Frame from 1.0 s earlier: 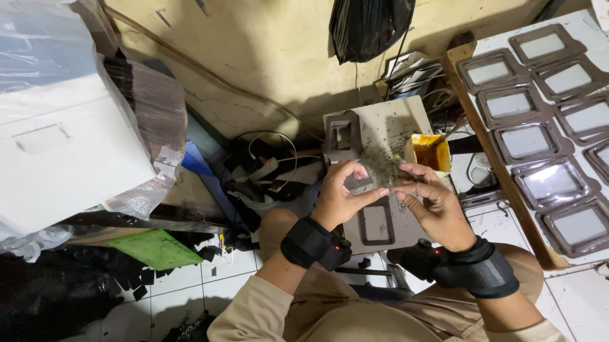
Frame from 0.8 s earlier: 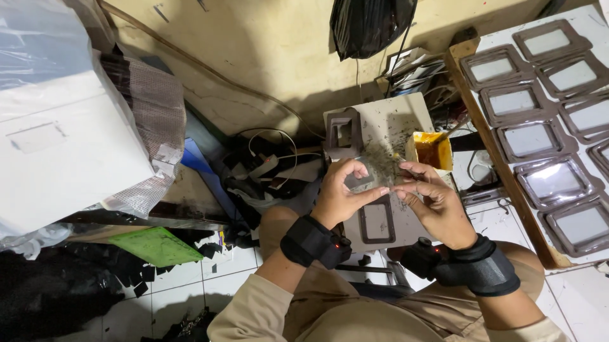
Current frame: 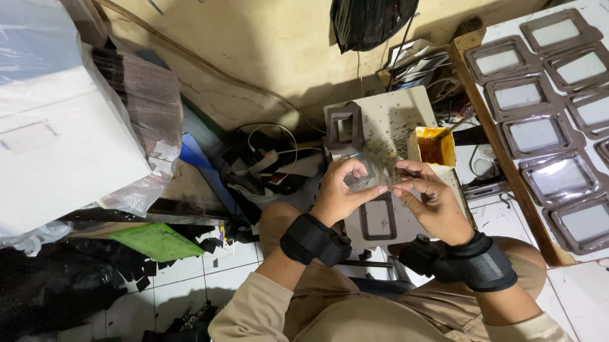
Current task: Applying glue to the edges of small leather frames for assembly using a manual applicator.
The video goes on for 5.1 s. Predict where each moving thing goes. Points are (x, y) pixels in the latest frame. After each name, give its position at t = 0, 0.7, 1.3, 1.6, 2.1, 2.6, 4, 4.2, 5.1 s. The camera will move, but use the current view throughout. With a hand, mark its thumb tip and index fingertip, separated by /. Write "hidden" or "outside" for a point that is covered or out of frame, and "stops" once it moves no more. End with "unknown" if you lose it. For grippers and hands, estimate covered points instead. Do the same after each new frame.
clear plastic sheet: (369, 174) (369, 176) (369, 176) (369, 175) (369, 177) (345, 177) (358, 188) (359, 186) (364, 193)
small white glue applicator: (402, 162) (399, 165) (400, 165) (400, 165) (400, 161) (438, 140) (437, 148) stops
left hand: (383, 191)/(364, 177) (382, 195)/(364, 181) (381, 193)/(363, 180) (380, 193)/(362, 180) (385, 189)/(369, 178) (342, 176)/(341, 176) (360, 180)/(359, 174) (365, 186)/(367, 174) (370, 190)/(373, 182)
right hand: (397, 192)/(393, 187) (396, 196)/(391, 190) (392, 194)/(389, 189) (390, 192)/(387, 189) (387, 188)/(383, 185) (419, 177)/(415, 174) (445, 146)/(442, 140) (435, 148)/(431, 139) (443, 144)/(440, 138)

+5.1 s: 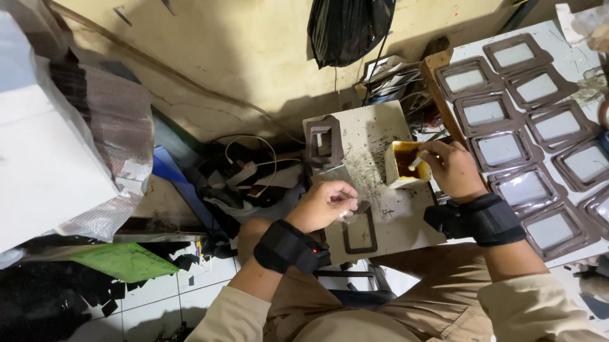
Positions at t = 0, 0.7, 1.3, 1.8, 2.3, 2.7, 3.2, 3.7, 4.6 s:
clear plastic sheet: (348, 206) (362, 208) (364, 209) (364, 203) (364, 194) (365, 201) (364, 203) (353, 188) (366, 195)
small white glue applicator: (417, 162) (390, 192) (383, 193) (389, 199) (404, 194) (394, 179) (386, 179) (386, 196) (401, 187)
left hand: (355, 203)/(357, 195) (366, 220)/(374, 207) (368, 223)/(376, 209) (365, 217)/(373, 203) (357, 201)/(356, 190) (365, 201)/(360, 189) (366, 199)/(363, 183) (358, 193)/(355, 178) (361, 196)/(356, 182)
right hand: (422, 156)/(419, 150) (398, 193)/(393, 181) (387, 191)/(385, 187) (392, 200)/(392, 199) (408, 196)/(407, 190) (403, 180)/(406, 177) (391, 180)/(393, 178) (390, 196)/(391, 194) (409, 190)/(408, 183)

